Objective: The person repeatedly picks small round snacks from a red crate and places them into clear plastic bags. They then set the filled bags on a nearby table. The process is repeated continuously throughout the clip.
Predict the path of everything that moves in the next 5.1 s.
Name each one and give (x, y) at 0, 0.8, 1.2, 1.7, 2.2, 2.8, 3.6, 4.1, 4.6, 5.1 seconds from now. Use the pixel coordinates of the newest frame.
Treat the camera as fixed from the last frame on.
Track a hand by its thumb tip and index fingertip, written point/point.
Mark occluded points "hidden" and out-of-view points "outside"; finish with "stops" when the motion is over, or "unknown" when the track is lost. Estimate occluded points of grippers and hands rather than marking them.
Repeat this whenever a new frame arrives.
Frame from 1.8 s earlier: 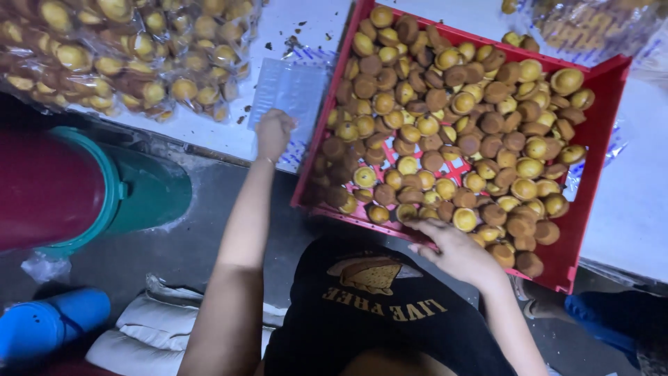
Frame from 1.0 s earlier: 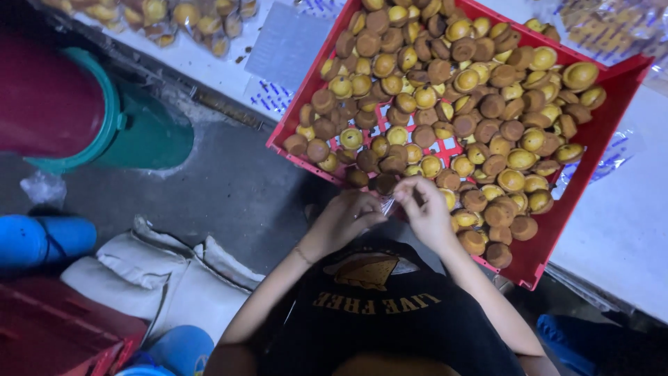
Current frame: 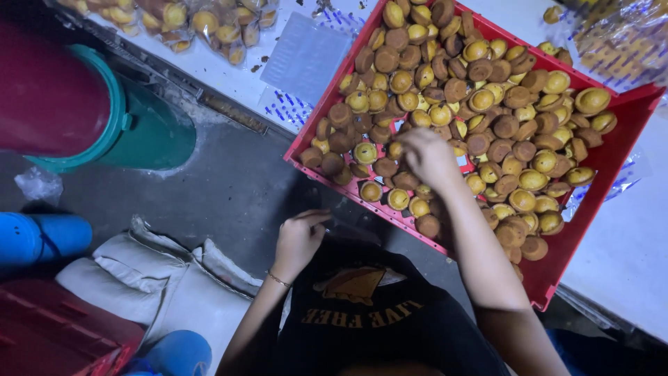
clear plastic bag: (344, 230) (342, 207) (330, 198) (352, 188) (375, 179) (336, 250) (324, 223) (313, 195) (261, 153) (215, 53)
handful of round yellow-brown snacks: (402, 149) (425, 119) (401, 79) (381, 71) (385, 165) hidden hidden (320, 193) (256, 109) (216, 55)
left hand: (317, 225)/(332, 219) (312, 187)/(333, 188) (307, 181)/(328, 183) (321, 178)/(344, 170) (373, 164)/(394, 142) (339, 269)/(353, 229) (325, 235)/(336, 195) (293, 219)/(310, 167) (246, 150)/(242, 139) (200, 43)/(204, 38)
right hand: (405, 150)/(396, 142) (417, 123)/(437, 105) (391, 92)/(404, 64) (387, 82)/(372, 66) (387, 185)/(376, 154) (345, 247)/(346, 232) (329, 242)/(330, 221) (329, 197)/(320, 195) (248, 136)/(252, 141) (344, 151)/(340, 140)

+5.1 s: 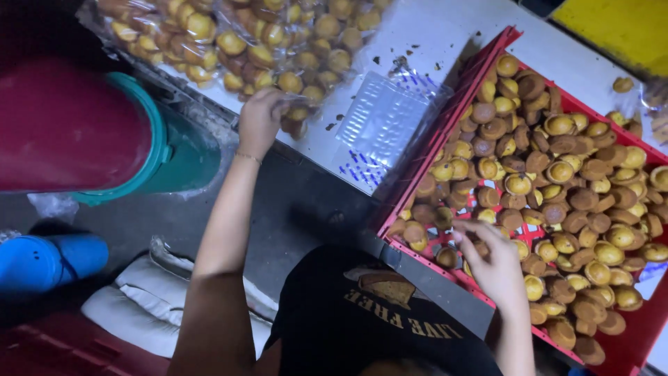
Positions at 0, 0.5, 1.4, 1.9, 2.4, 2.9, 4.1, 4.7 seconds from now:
clear plastic bag: (381, 117) (377, 117) (446, 298) (434, 308) (455, 309) (455, 292) (469, 322) (478, 329)
handful of round yellow-brown snacks: hidden hidden hidden (447, 214) (495, 188) (481, 252) hidden hidden
left hand: (284, 102)/(288, 98) (378, 139)/(371, 142) (407, 287)/(418, 278) (407, 309)/(420, 296) (423, 301)/(441, 291) (422, 278)/(443, 269) (460, 340)/(482, 298) (490, 346)/(507, 302)
right hand: (457, 239)/(452, 227) (478, 255)/(474, 240) (481, 281)/(484, 286) (437, 234)/(448, 215) (483, 201)/(505, 177) (486, 262)/(480, 254) (459, 316)/(464, 310) (475, 312)/(468, 303)

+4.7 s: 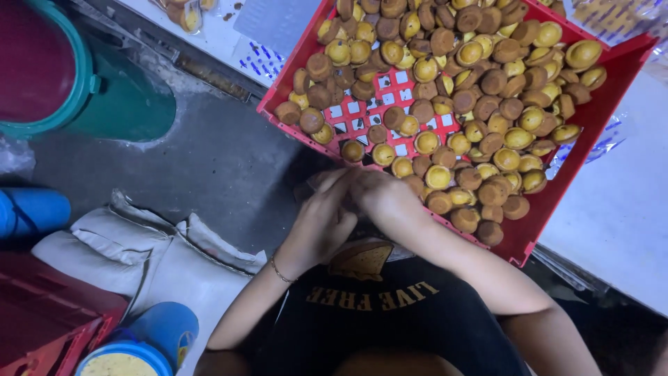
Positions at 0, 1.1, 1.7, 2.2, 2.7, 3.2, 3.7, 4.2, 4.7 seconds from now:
clear plastic bag: (332, 193) (377, 125) (338, 39) outside outside outside outside hidden hidden
clear plastic bag: hidden hidden hidden hidden hidden hidden (289, 26) (289, 39) (375, 145)
handful of round yellow-brown snacks: hidden (378, 121) (337, 34) (341, 1) outside outside outside hidden hidden
left hand: (345, 211)/(363, 166) (346, 138)/(386, 94) (326, 35)/outside outside outside outside outside (284, 65)/(278, 68) (382, 120)/(382, 119)
right hand: (360, 200)/(351, 190) (411, 146)/(413, 125) (360, 84)/(361, 51) outside outside (435, 151)/(440, 151) (432, 168)/(445, 160) (395, 112)/(389, 88) (386, 126)/(382, 128)

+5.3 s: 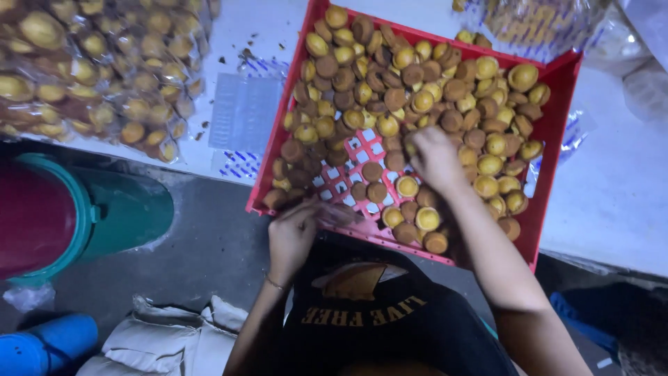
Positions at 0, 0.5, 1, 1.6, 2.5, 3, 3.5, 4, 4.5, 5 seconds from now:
clear plastic bag: (339, 216) (342, 220) (331, 207) (323, 192) (356, 198) (346, 179) (309, 150) outside outside hidden
handful of round yellow-brown snacks: (414, 144) (426, 100) (387, 144) (356, 172) (355, 199) (345, 180) (317, 156) outside outside hidden
round brown snack: hidden hidden hidden hidden hidden hidden hidden hidden (348, 197) outside
left hand: (312, 217)/(323, 206) (310, 212)/(320, 210) (305, 193)/(323, 194) (350, 180)/(362, 174) (355, 211)/(365, 174) (327, 196)/(348, 152) (313, 142)/(328, 144) outside outside (266, 148)/(264, 149)
right hand: (414, 155)/(410, 142) (423, 109)/(427, 86) (382, 154)/(393, 128) (345, 190)/(358, 160) (385, 193)/(391, 174) (388, 193)/(387, 176) (338, 162)/(348, 157) (340, 187)/(343, 188) (357, 205)/(352, 195) (395, 41)/(409, 22)

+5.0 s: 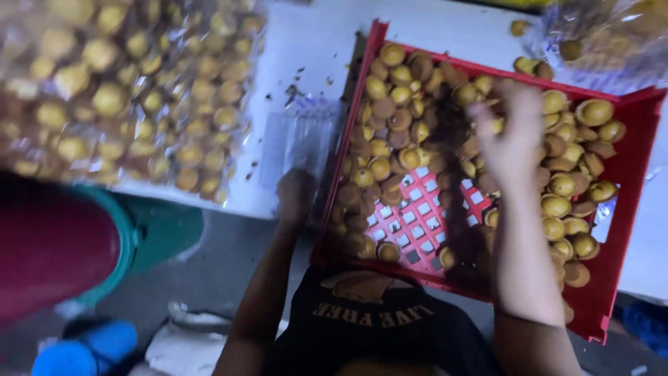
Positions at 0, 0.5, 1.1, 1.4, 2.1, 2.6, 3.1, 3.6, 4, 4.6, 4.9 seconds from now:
clear plastic bag: (301, 148) (296, 155) (385, 212) (433, 281) (355, 269) (345, 259) (350, 257) (425, 273) (416, 233) (414, 243) (416, 248)
handful of round yellow-brown snacks: hidden hidden hidden hidden (416, 156) (443, 85) (398, 117) (470, 138) (456, 204) (419, 208) (419, 225)
left hand: (313, 184)/(310, 185) (295, 179)/(299, 174) (404, 228)/(405, 218) (411, 256)/(406, 255) (319, 248)/(332, 250) (318, 234)/(335, 234) (331, 233)/(340, 236) (388, 252)/(411, 254) (422, 234)/(428, 225) (418, 221)/(423, 208) (408, 230)/(418, 212)
right hand: (475, 103)/(492, 85) (421, 240)/(416, 226) (437, 273)/(455, 234) (432, 248)/(426, 254) (413, 162)/(418, 143) (430, 95)/(449, 72) (394, 133)/(391, 116) (443, 143)/(494, 128) (455, 220)/(472, 183) (414, 229)/(418, 191) (414, 246)/(414, 207)

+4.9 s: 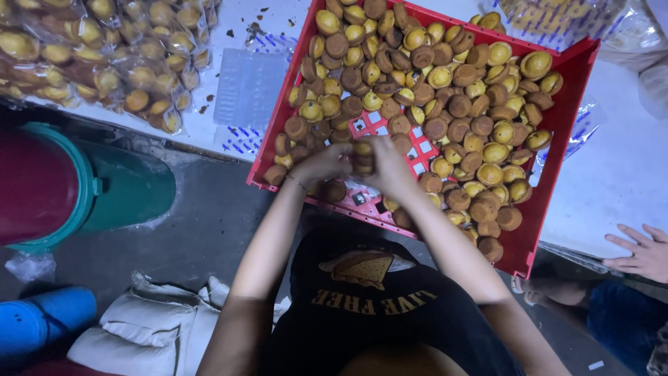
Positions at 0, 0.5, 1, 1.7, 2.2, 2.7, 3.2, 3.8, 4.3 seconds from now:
clear plastic bag: (360, 186) (368, 178) (350, 174) (315, 171) (335, 169) (353, 163) (366, 176) (367, 173) (362, 146)
handful of round yellow-brown snacks: (362, 158) (362, 173) (342, 172) (306, 169) (324, 172) hidden hidden hidden hidden
handful of round yellow-brown snacks: hidden hidden (442, 146) (449, 139) (424, 139) (367, 136) (367, 175) (364, 160) (361, 144)
left hand: (356, 171)/(368, 156) (366, 176)/(377, 149) (338, 180)/(353, 145) (285, 177)/(323, 147) (318, 157)/(349, 140) (353, 146)/(371, 136) (365, 183)/(379, 146) (368, 176)/(381, 139) (340, 150)/(372, 111)
right hand: (356, 180)/(357, 139) (395, 155)/(398, 132) (421, 140)/(445, 128) (432, 144)/(466, 129) (407, 140)/(434, 126) (361, 155)/(366, 117) (375, 185)/(366, 164) (366, 175)/(366, 165) (421, 133)/(413, 126)

